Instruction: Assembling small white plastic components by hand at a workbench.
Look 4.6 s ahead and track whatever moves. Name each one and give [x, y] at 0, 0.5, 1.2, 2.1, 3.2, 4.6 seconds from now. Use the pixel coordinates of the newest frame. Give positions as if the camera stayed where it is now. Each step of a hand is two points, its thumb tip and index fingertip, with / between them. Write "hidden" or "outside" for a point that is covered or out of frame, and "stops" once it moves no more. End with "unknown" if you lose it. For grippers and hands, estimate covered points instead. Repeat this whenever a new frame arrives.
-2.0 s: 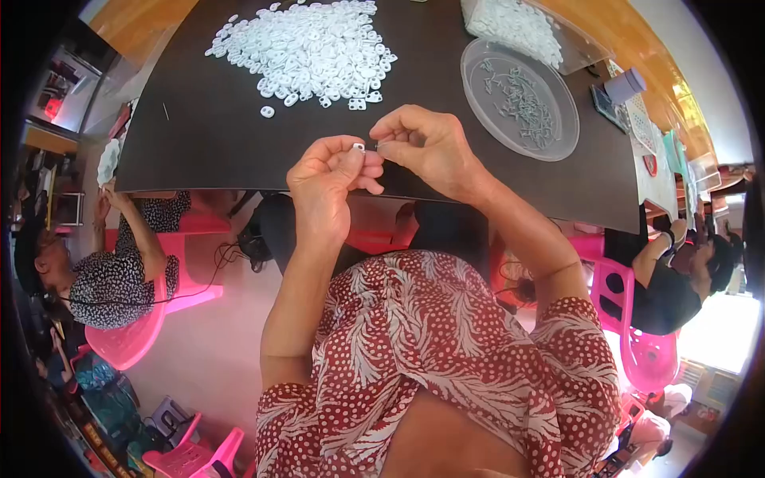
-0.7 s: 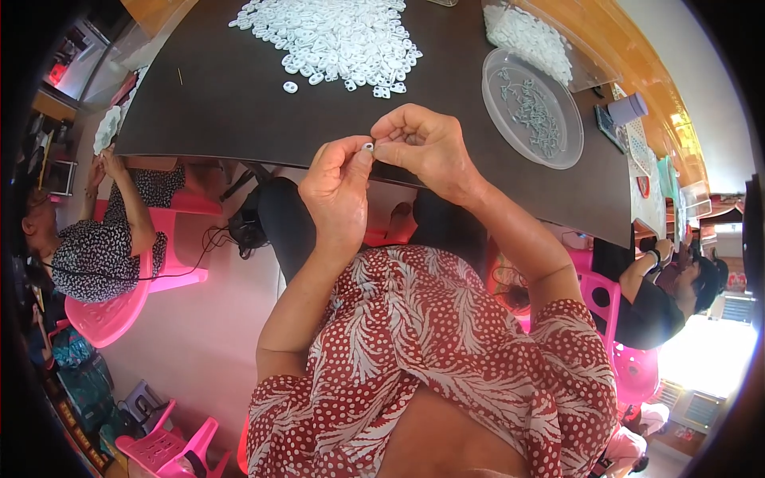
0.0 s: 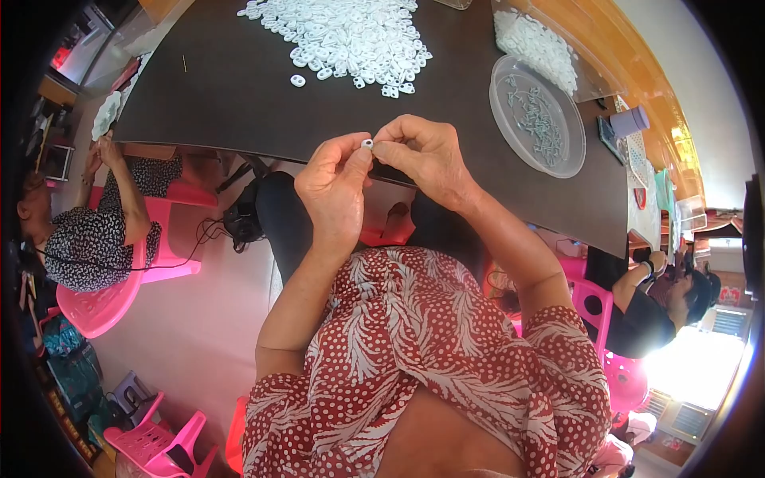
white plastic cord-lock insert: [367, 143] [364, 143] [302, 129] [330, 124] [370, 130] hidden
white oval cord-lock shell: [298, 80] [298, 80] [298, 80] [336, 108] [393, 125] [383, 132]
small metal spring: hidden hidden [310, 126] [338, 124] [379, 133] hidden
left hand: [366, 147]/[366, 135] [363, 147]/[362, 137] [302, 130]/[301, 122] [329, 122]/[332, 118] [369, 131]/[371, 124] unknown
right hand: [382, 147]/[380, 148] [376, 146]/[378, 148] [318, 85]/[319, 84] [347, 101]/[339, 99] [403, 131]/[397, 119] [394, 133]/[391, 128]

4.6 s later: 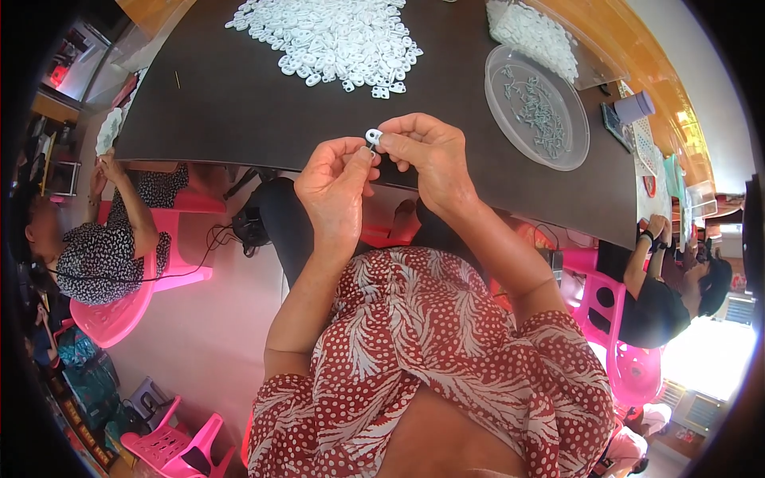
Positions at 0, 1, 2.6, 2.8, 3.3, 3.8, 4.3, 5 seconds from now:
white plastic cord-lock insert: hidden [362, 153] [366, 166] [365, 168] [361, 170] [358, 175] [361, 184] [352, 175]
white oval cord-lock shell: [373, 136] [364, 146] [366, 157] [364, 160] [360, 162] [358, 168] [357, 173] [351, 166]
right hand: [385, 137]/[382, 131] [377, 147]/[374, 143] [374, 172]/[375, 154] [374, 172]/[372, 156] [370, 176]/[369, 156] [369, 179]/[367, 159] [370, 167]/[365, 162] [362, 183]/[358, 161]

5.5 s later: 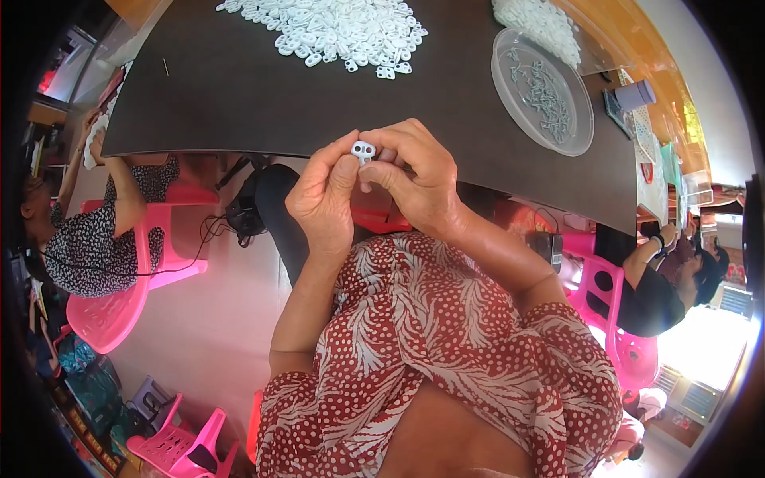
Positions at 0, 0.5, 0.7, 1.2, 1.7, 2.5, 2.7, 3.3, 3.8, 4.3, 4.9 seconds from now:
white plastic cord-lock insert: [362, 158] [361, 160] [361, 160] [365, 160] [363, 160] [374, 146] [442, 87] outside hidden hidden hidden
white oval cord-lock shell: [362, 149] [362, 152] [362, 154] [366, 155] [363, 154] [374, 142] [443, 83] outside hidden hidden hidden
left hand: [353, 155]/[351, 133] [352, 161]/[353, 143] [353, 160]/[354, 144] [352, 158]/[357, 148] [347, 159]/[350, 148] [354, 142]/[361, 132] [382, 101]/[392, 77] [373, 90]/[386, 75] [363, 79]/[368, 65] [366, 92]/[363, 86] [360, 105]/[362, 95]
right hand: [372, 167]/[369, 141] [371, 168]/[369, 142] [371, 168]/[369, 140] [370, 169]/[372, 144] [367, 165]/[370, 143] [382, 149]/[383, 134] [452, 90]/[454, 77] outside [558, 7]/[560, 3] [539, 76]/[540, 72] [528, 70]/[525, 67]

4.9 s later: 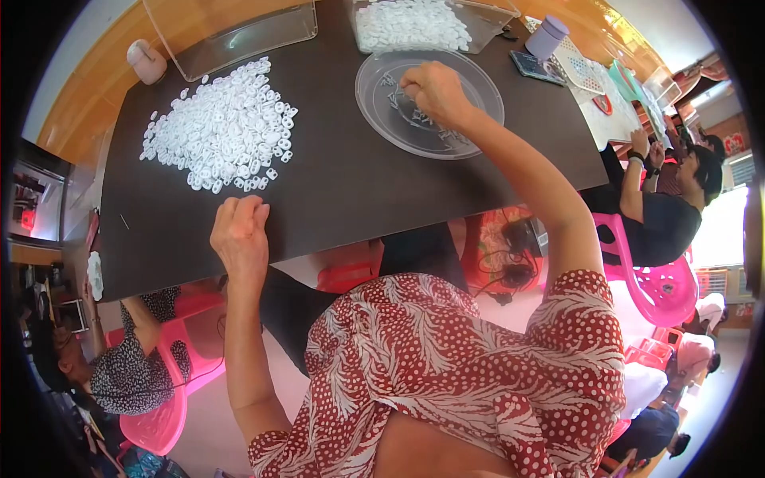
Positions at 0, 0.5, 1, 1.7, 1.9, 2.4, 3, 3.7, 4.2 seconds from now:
white plastic cord-lock insert: hidden hidden [284, 210] [288, 213] [287, 219] [286, 227] [288, 229] [283, 230] [277, 231]
small metal spring: hidden hidden hidden [298, 210] [296, 216] [294, 225] hidden hidden hidden
left hand: [263, 210]/[258, 205] [279, 221]/[276, 221] [279, 208]/[279, 203] [289, 214]/[291, 207] [286, 218]/[289, 211] [285, 227]/[288, 220] [288, 229]/[289, 223] [283, 232]/[284, 223] [276, 233]/[277, 224]
right hand: [409, 86]/[407, 84] [397, 68]/[397, 68] [404, 67]/[405, 61] [307, 205]/[299, 197] [300, 212]/[295, 201] [297, 222]/[293, 211] [296, 228]/[293, 213] [292, 226]/[290, 217] [293, 227]/[295, 224]

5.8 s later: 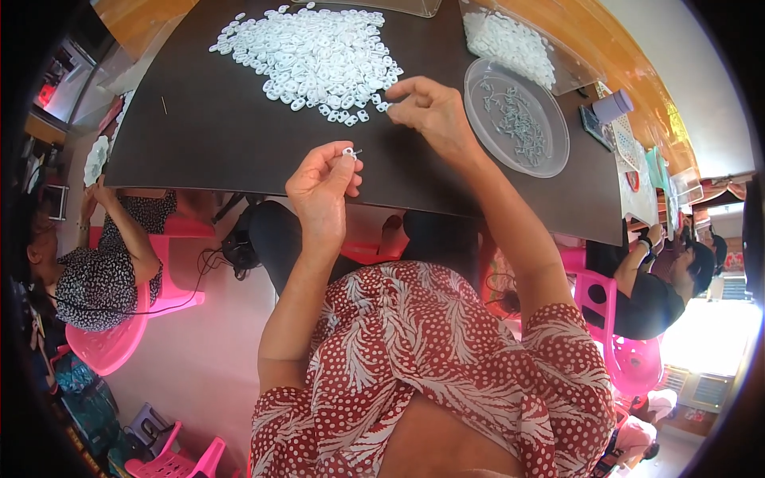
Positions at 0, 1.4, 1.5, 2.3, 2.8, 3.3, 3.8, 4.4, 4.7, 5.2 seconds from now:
white plastic cord-lock insert: [349, 153] [364, 164] [364, 165] [361, 167] [362, 168] [364, 169] [367, 170] stops
white oval cord-lock shell: hidden [372, 150] [371, 152] [364, 158] [364, 160] [365, 161] [368, 163] stops
left hand: [349, 154]/[351, 144] [362, 165]/[363, 154] unknown
right hand: [394, 107]/[392, 104] [380, 150]/[372, 143] [379, 151]/[372, 144] [375, 160]/[370, 156] [373, 176]/[371, 158] [375, 176]/[372, 157] [377, 176]/[375, 157] [378, 173]/[378, 151] [378, 174]/[378, 152] [377, 181]/[380, 159]

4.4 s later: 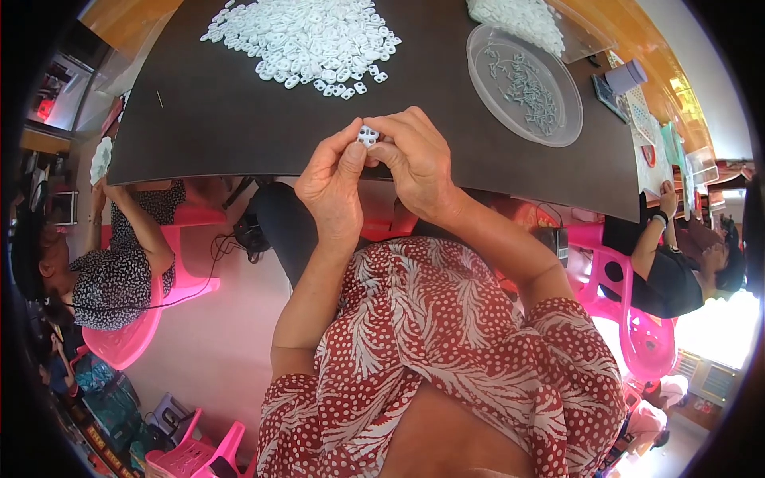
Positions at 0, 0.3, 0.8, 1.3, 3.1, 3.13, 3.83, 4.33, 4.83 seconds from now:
white oval cord-lock shell: [368, 133] [367, 135] [369, 138] [367, 148] hidden hidden hidden hidden hidden
left hand: [361, 144]/[357, 123] [360, 145]/[356, 124] [361, 149]/[354, 124] [358, 160]/[354, 138] [390, 96]/[395, 87] [391, 96]/[397, 86] [380, 111]/[395, 97] [383, 129]/[391, 121] [379, 124]/[376, 115]
right hand: [377, 146]/[373, 122] [376, 147]/[374, 123] [375, 154]/[376, 131] [368, 157]/[374, 138] [526, 3]/outside [523, 12]/[518, 7] [496, 52]/[500, 52] [490, 76]/[487, 69] [391, 126]/[389, 121]

